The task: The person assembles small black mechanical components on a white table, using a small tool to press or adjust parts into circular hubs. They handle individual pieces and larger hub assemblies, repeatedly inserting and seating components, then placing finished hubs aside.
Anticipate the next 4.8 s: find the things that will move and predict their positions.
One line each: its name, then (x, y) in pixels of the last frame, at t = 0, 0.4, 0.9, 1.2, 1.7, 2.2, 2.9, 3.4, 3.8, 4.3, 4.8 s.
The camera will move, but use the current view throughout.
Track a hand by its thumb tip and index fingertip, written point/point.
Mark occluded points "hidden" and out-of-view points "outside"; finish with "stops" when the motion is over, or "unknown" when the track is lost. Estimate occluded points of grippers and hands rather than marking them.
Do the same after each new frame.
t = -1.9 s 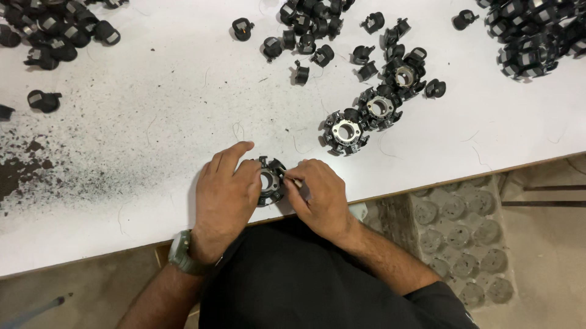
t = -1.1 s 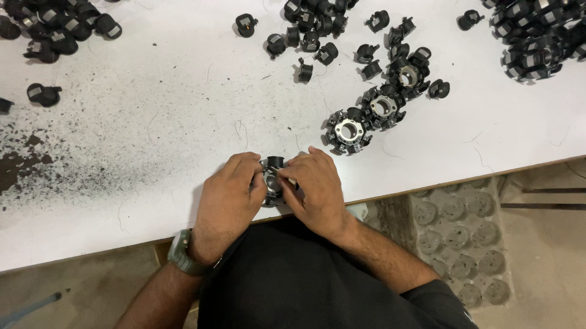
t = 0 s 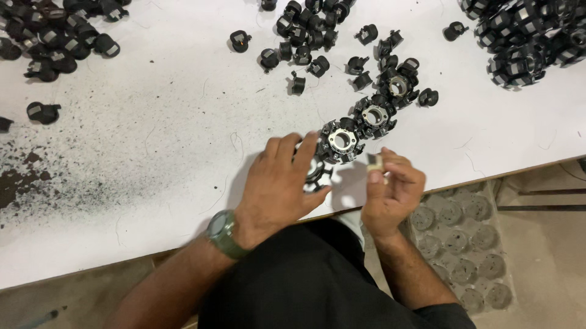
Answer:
small blade with taped handle: (374, 164) (418, 155) (433, 144) (393, 133) (271, 196) (347, 135) (342, 81) (296, 157) (300, 184) (298, 198) (296, 196)
black stator hub with metal ring: (311, 171) (350, 142) (425, 87) (433, 77) stops
black stator hub with metal ring: (342, 141) (352, 152) (427, 100) (430, 89) (430, 89) (430, 89) (430, 89) (430, 89) hidden hidden hidden
black stator hub with metal ring: hidden hidden hidden hidden hidden outside (194, 164) (251, 183) (275, 190) stops
black stator hub with metal ring: hidden hidden hidden hidden outside (285, 84) (324, 77) (180, 104) stops
black stator hub with metal ring: hidden hidden hidden hidden outside (284, 97) (321, 90) (188, 117) stops
black stator hub with metal ring: hidden hidden hidden hidden (15, 162) (282, 109) (320, 101) (195, 132) stops
left hand: (328, 191)/(309, 135) (353, 166)/(357, 108) (418, 127)/(437, 59) (300, 122)/(290, 78) (15, 112)/outside (22, 191)/outside (224, 183)/(173, 126) (274, 206)/(237, 154) (278, 195)/(276, 179) (275, 192)/(275, 182) (280, 197)/(277, 189)
right hand: (375, 172)/(390, 165) (420, 164)/(436, 161) (433, 154)/(446, 151) (393, 143)/(401, 134) (277, 201)/(272, 191) (350, 143)/(356, 131) (345, 91)/(351, 76) (297, 165)/(301, 153) (297, 188)/(300, 178) (292, 198)/(294, 190) (291, 199)/(293, 188)

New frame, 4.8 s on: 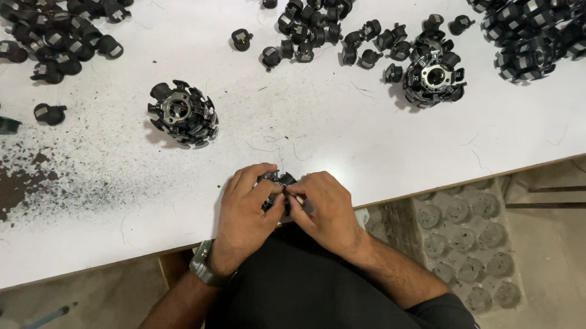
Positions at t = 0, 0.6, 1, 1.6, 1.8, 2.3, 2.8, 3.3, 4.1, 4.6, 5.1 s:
left hand: (280, 197)/(277, 190) (277, 193)/(273, 191) (277, 194)/(275, 187) (279, 193)/(274, 189) (276, 194)/(272, 192) (276, 193)/(273, 191) (275, 190)/(266, 179) (269, 188)/(269, 178) (274, 205)/(274, 192) (270, 193)/(269, 184) (269, 195)/(266, 189)

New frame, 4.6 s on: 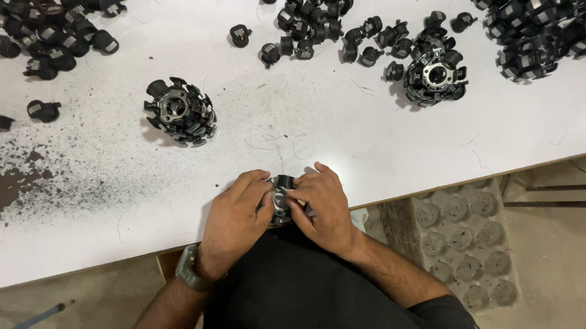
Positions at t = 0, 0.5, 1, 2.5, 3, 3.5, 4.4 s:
small blade with taped handle: (297, 199) (298, 199) (285, 187) (296, 192) (292, 201) stops
black stator hub with metal ring: (280, 199) (281, 197) (281, 193) (347, 115) stops
black stator hub with metal ring: (175, 107) (175, 107) (175, 107) (266, 195) stops

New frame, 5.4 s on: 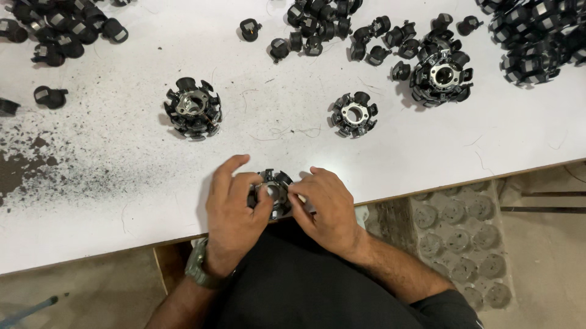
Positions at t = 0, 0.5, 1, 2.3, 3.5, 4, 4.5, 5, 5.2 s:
small blade with taped handle: (299, 196) (299, 192) (299, 192) (300, 190) (296, 198) (286, 192) (337, 163) (342, 149) (317, 175)
black stator hub with metal ring: (271, 193) (272, 193) (271, 193) (273, 195) (277, 196) (278, 195) (326, 160) (345, 129) (345, 129)
black stator hub with metal ring: (191, 103) (191, 103) (191, 103) (191, 103) (191, 103) (191, 103) (191, 103) (269, 182) (275, 188)
left hand: (263, 189)/(257, 184) (265, 184)/(261, 176) (264, 185)/(263, 174) (264, 197)/(267, 185) (264, 195)/(264, 189) (268, 199)/(265, 195) (220, 133)/(155, 85) (277, 204)/(278, 135) (284, 212)/(289, 170)
right hand: (291, 195)/(293, 188) (291, 192)/(294, 187) (290, 192)/(293, 186) (290, 191)/(294, 185) (287, 201)/(289, 193) (283, 199)/(285, 193) (328, 160)/(332, 156) (338, 150)/(344, 144) (320, 183)/(325, 174)

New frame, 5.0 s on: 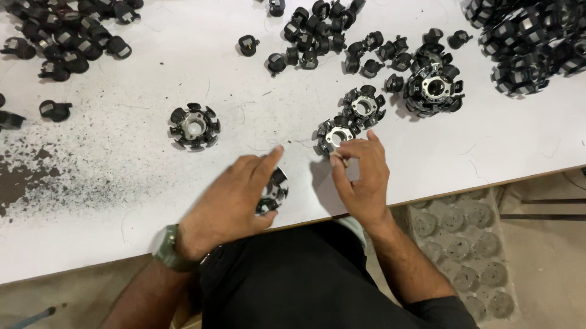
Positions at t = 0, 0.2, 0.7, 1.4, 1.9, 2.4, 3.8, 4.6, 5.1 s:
small blade with taped handle: (337, 157) (312, 183) (295, 205) (292, 204) (282, 198) (298, 198) (290, 202) (282, 201) (324, 187)
black stator hub with metal ring: (266, 190) (270, 196) (270, 199) (273, 199) (274, 200) (271, 198) (272, 201) (273, 202) (310, 185)
left hand: (273, 212)/(274, 144) (280, 219)/(284, 178) (270, 200)/(268, 191) (273, 199)/(267, 197) (272, 200)/(269, 199) (267, 193)/(266, 178) (264, 195)/(261, 189) (261, 198)/(259, 192) (217, 149)/(168, 125)
right hand: (333, 158)/(339, 153) (315, 191)/(320, 182) (286, 207)/(288, 197) (285, 206)/(288, 196) (283, 205)/(283, 199) (291, 200)/(294, 191) (282, 203)/(285, 194) (278, 208)/(280, 198) (312, 184)/(317, 178)

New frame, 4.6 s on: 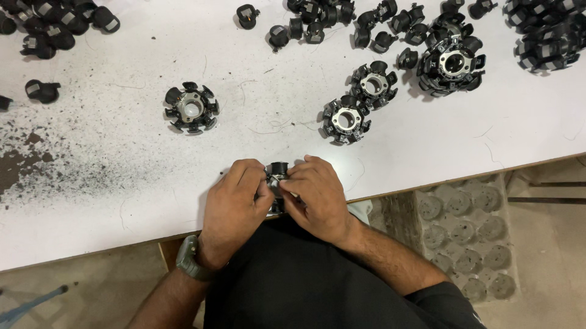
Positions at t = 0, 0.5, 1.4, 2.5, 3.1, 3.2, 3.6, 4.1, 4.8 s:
small blade with taped handle: (285, 186) (329, 171) (292, 178) (281, 179) (286, 176) (286, 173) (304, 182) (303, 180) (297, 190)
black stator hub with metal ring: (276, 187) (315, 169) (335, 128) stops
black stator hub with metal ring: (190, 108) (190, 108) (259, 174) (258, 175) (256, 176) (260, 174) (273, 182) (273, 183) (275, 187)
left hand: (263, 183)/(261, 176) (216, 131)/(162, 105) (263, 181)/(256, 164) (260, 176)/(256, 176) (251, 174)/(242, 167) (255, 177)/(244, 168) (269, 181)/(261, 173) (264, 175)/(266, 165) (267, 177)/(266, 168)
right hand: (281, 192)/(283, 183) (317, 168)/(322, 162) (291, 181)/(294, 171) (273, 181)/(276, 170) (277, 177)/(279, 166) (279, 175)/(282, 165) (293, 183)/(298, 174) (295, 182)/(298, 174) (287, 191)/(290, 182)

